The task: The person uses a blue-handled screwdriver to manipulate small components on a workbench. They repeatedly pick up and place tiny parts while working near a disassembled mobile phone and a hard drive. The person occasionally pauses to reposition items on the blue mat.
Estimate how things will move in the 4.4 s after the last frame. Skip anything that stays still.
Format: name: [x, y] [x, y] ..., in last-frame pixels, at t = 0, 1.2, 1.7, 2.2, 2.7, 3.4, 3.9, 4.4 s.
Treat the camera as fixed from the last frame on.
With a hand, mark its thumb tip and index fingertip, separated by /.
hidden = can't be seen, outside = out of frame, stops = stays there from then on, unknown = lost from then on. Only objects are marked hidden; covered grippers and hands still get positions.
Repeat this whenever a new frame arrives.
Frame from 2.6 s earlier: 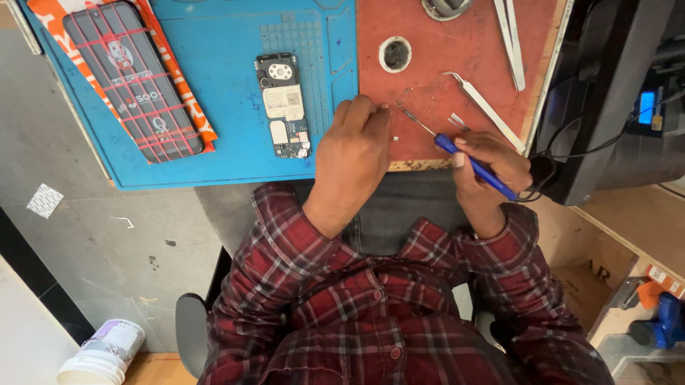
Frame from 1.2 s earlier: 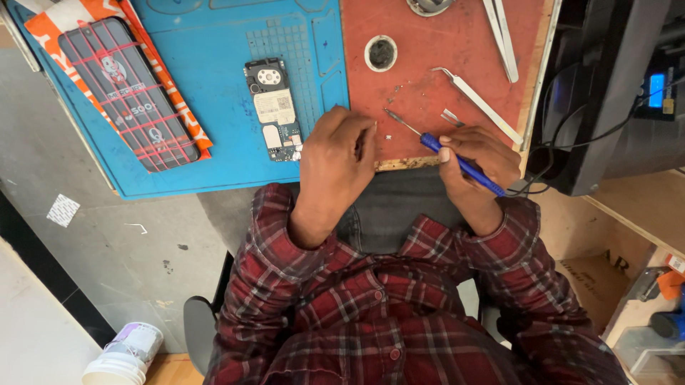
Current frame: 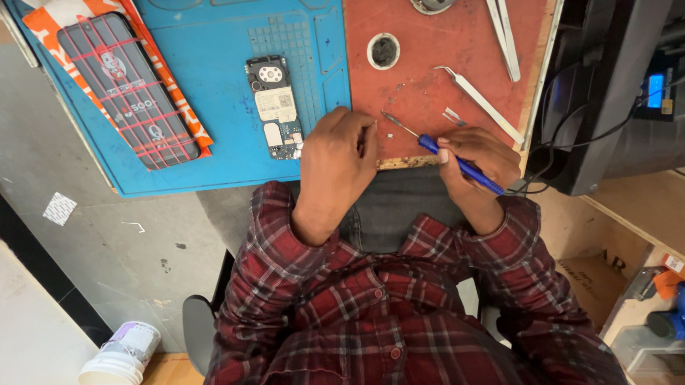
blue-handled soldering iron: [435, 147] [435, 146] [440, 145] [432, 149] [440, 143] [433, 150] [447, 141] [459, 175]
left hand: [371, 128]/[368, 127] [369, 127]/[369, 123] [367, 129]/[367, 125] [367, 129]/[367, 125] [366, 133]/[363, 130] [369, 130]/[369, 126] [367, 142]/[364, 137] [362, 171]/[359, 165]
right hand: [440, 145]/[447, 143] [441, 144]/[449, 145] [448, 146]/[454, 141] [438, 149]/[443, 146] [446, 145]/[451, 139] [440, 149]/[444, 144] [453, 146]/[456, 133] [456, 193]/[455, 181]

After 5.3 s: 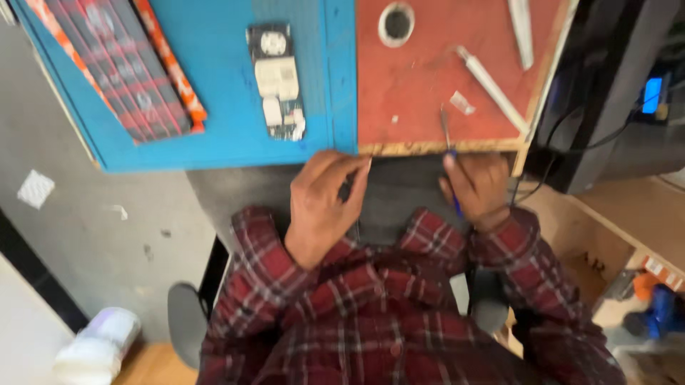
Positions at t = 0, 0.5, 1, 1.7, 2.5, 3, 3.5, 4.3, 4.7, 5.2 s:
blue-handled soldering iron: [451, 158] [481, 169] [467, 133] [457, 132] [421, 119] [445, 113] [442, 109] [444, 110] [494, 119] [486, 154]
short thin wire: hidden hidden [387, 141] [385, 131] hidden hidden hidden hidden [388, 129] [396, 123]
left hand: [365, 166]/[361, 159] [377, 159]/[376, 154] [383, 147]/[378, 138] [382, 141]/[377, 129] [384, 154]/[380, 143] [376, 149]/[371, 142] [391, 159]/[378, 165] [383, 151]/[377, 145] [384, 134]/[380, 127] [388, 132]/[386, 123]
right hand: [440, 178]/[447, 163] [477, 171]/[506, 151] [452, 141]/[471, 125] [446, 131]/[465, 121] [402, 143]/[414, 140] [406, 127]/[423, 126] [399, 131]/[421, 127] [403, 128]/[423, 128] [447, 161]/[463, 138] [486, 171]/[498, 150]

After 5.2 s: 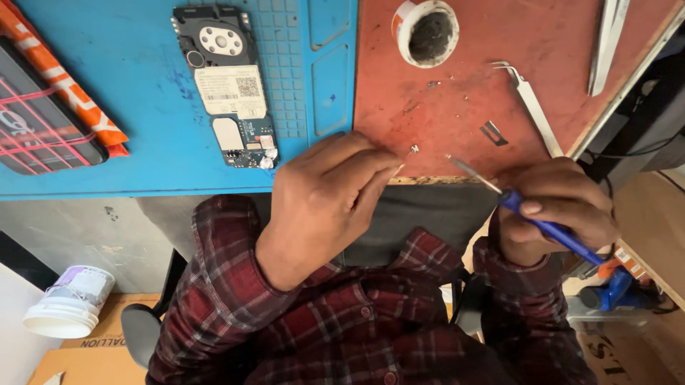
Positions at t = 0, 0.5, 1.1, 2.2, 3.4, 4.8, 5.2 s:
blue-handled soldering iron: [515, 202] [507, 200] [499, 197] [490, 176] [506, 192] [488, 183] [481, 184]
short thin wire: [404, 161] [404, 158] [400, 155] [419, 193] [408, 151] stops
left hand: [391, 170]/[389, 162] [393, 167]/[388, 158] [392, 163]/[385, 155] [409, 197]/[408, 184] [392, 159]/[397, 145] stops
right hand: [511, 228]/[530, 199] [497, 217]/[526, 194] [495, 206]/[517, 192] [419, 194]/[462, 200] [504, 219]/[516, 196] [478, 186]/[495, 181] [472, 188]/[486, 183]

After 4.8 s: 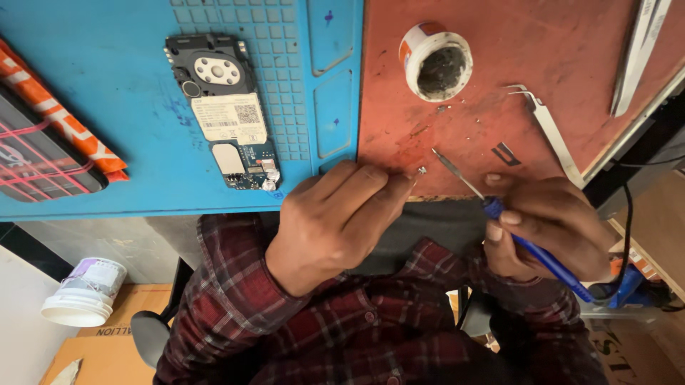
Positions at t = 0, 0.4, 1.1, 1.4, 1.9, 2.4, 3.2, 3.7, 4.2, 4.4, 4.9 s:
blue-handled soldering iron: [498, 211] [491, 211] [523, 215] [508, 225] [501, 221] [500, 222] [498, 222] [498, 223] [520, 218] [504, 221] [496, 222]
right hand: [487, 212]/[505, 209] [481, 215]/[496, 210] [505, 240]/[530, 219] [511, 232]/[531, 222] [504, 232]/[526, 219] [503, 237]/[530, 219] [495, 234]/[524, 216] [497, 236]/[525, 218] [502, 221]/[533, 212] [492, 239]/[522, 219] [486, 236]/[511, 221]

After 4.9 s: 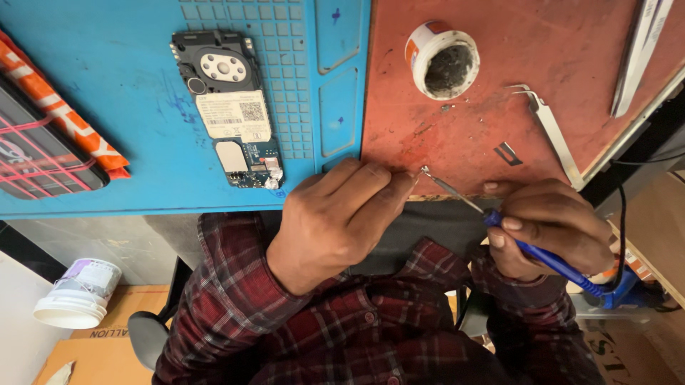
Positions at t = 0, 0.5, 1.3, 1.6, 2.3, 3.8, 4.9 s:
blue-handled soldering iron: [498, 220] [497, 220] [497, 219] [496, 220] [499, 221] [497, 220] [531, 204]
right hand: [488, 235]/[512, 219] [487, 230]/[513, 217] [487, 230]/[513, 218] [489, 233]/[515, 219] [490, 230]/[515, 217] [487, 227]/[512, 218] [529, 216]/[551, 208]

